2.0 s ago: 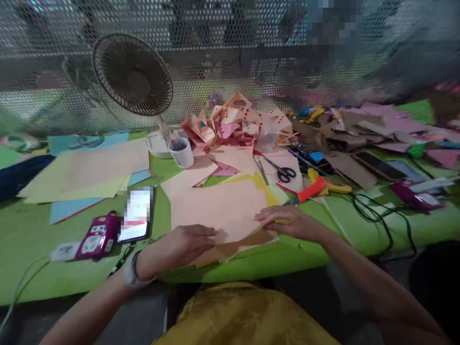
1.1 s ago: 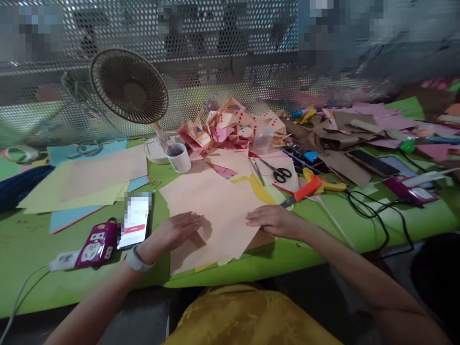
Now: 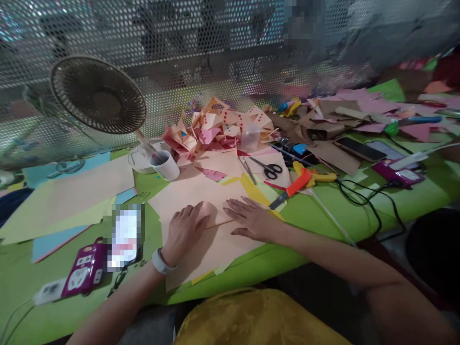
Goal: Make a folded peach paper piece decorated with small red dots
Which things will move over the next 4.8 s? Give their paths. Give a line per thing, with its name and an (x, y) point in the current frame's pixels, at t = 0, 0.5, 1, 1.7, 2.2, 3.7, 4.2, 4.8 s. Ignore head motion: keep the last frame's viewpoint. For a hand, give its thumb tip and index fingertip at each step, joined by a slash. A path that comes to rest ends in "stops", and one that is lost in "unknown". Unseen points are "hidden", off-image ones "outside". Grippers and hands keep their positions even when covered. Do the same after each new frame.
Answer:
left hand: (205, 217)/(203, 204) (210, 223)/(210, 202) (209, 225)/(211, 205) (210, 225)/(212, 205) (216, 232)/(221, 208) (217, 234)/(220, 209) (221, 243)/(221, 210) (222, 245)/(220, 211)
right hand: (232, 234)/(224, 211) (230, 229)/(224, 207) (229, 226)/(223, 205) (229, 224)/(223, 205) (229, 223)/(224, 204) (230, 226)/(224, 203) (235, 229)/(227, 203) (255, 230)/(249, 198)

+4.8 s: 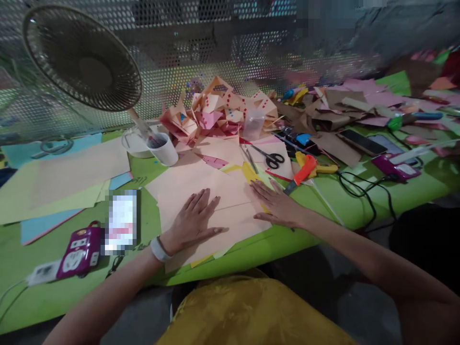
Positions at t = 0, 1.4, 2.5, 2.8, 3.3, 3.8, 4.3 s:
peach paper sheet: (212, 189) (206, 195) (207, 198) (203, 197) (203, 191) (216, 201) (213, 185)
left hand: (221, 231)/(220, 199) (191, 243)/(191, 209) (201, 220)/(181, 236) (172, 223)/(152, 233) (190, 227)/(178, 233) (196, 201)/(201, 210) (185, 167)/(190, 151)
right hand: (254, 217)/(250, 186) (244, 234)/(240, 198) (244, 232)/(239, 197) (244, 230)/(238, 200) (239, 201)/(240, 181) (240, 218)/(233, 196) (294, 152)/(286, 147)

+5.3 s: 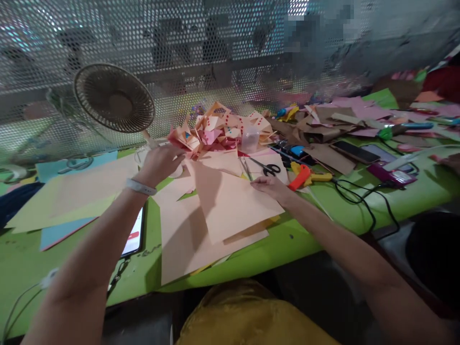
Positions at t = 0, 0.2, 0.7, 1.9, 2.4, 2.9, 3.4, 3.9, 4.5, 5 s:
peach paper sheet: (231, 199) (227, 204) (220, 190) (219, 184) (221, 175) (221, 178) (221, 180) (224, 188) (217, 206) (217, 209)
left hand: (186, 159)/(188, 156) (204, 196)/(209, 189) (196, 188)/(189, 169) (198, 195)/(197, 182) (192, 191)/(192, 178) (192, 191)/(192, 180) (189, 183)/(188, 184) (187, 175)/(186, 184) (199, 194)/(192, 201) (196, 200)/(193, 198)
right hand: (248, 185)/(251, 186) (242, 185)/(245, 186) (243, 178)/(240, 170) (248, 184)/(247, 173) (249, 176)/(246, 160) (252, 172)/(249, 165) (258, 168)/(259, 167) (261, 167)/(264, 167) (239, 190)/(246, 192) (241, 195)/(245, 192)

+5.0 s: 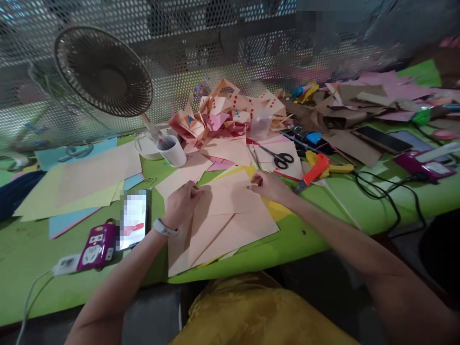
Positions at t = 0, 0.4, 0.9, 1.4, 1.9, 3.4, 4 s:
left hand: (201, 192)/(197, 190) (205, 196)/(227, 185) (209, 201)/(227, 198) (249, 218)/(238, 182) (241, 221)/(227, 185) (222, 218)/(212, 186) (220, 212)/(213, 185)
right hand: (249, 188)/(253, 184) (248, 191)/(236, 190) (245, 197)/(232, 193) (244, 199)/(238, 196) (246, 198)/(233, 193) (249, 188)/(263, 187) (238, 191)/(251, 191)

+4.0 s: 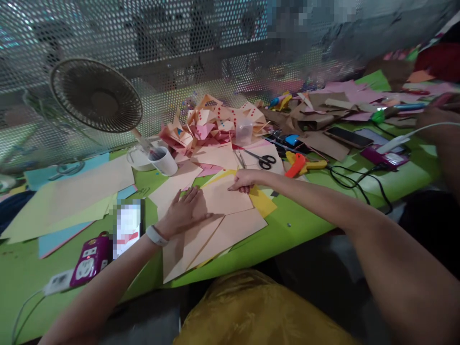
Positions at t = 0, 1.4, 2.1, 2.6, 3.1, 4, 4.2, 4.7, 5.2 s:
peach paper sheet: (216, 202) (211, 207) (216, 186) (209, 199) (201, 194) (208, 192) stops
orange utility knife: (293, 168) (293, 168) (293, 168) (293, 168) (288, 176) (251, 187) (250, 185) (246, 189) (243, 194)
left hand: (212, 214)/(204, 190) (185, 198)/(170, 206) (178, 187)/(171, 201) (214, 189)/(216, 192) (207, 192)/(203, 183) (218, 220)/(215, 196) stops
right hand: (227, 193)/(239, 192) (226, 192)/(234, 189) (229, 180)/(237, 178) (228, 202)/(230, 205) (293, 176)/(282, 177) (246, 186)/(254, 188) (246, 192)/(252, 189) (243, 195)/(238, 185) (242, 198)/(238, 192)

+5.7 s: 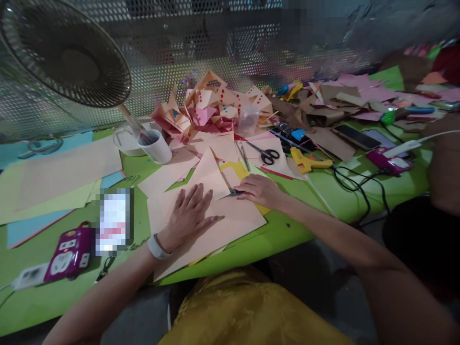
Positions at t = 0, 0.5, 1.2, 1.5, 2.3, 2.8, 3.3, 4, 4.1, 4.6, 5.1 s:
orange utility knife: (241, 192) (235, 197) (236, 191) (228, 195) (215, 201) (212, 204) (220, 205) (207, 212) (205, 212) (191, 218) (182, 235)
left hand: (215, 217)/(214, 190) (216, 218)/(213, 191) (206, 224)/(206, 194) (203, 228)/(203, 197) (204, 229)/(202, 196) (203, 228)/(200, 195) (187, 211)/(195, 192) (180, 206)/(192, 194) stops
right hand: (238, 198)/(236, 191) (235, 201)/(232, 196) (237, 196)/(234, 190) (229, 200)/(228, 193) (223, 206)/(221, 200) (226, 209)/(218, 202) (234, 204)/(232, 197) (227, 213)/(221, 209) (225, 213)/(221, 209) (216, 215)/(212, 214) (220, 222)/(213, 223)

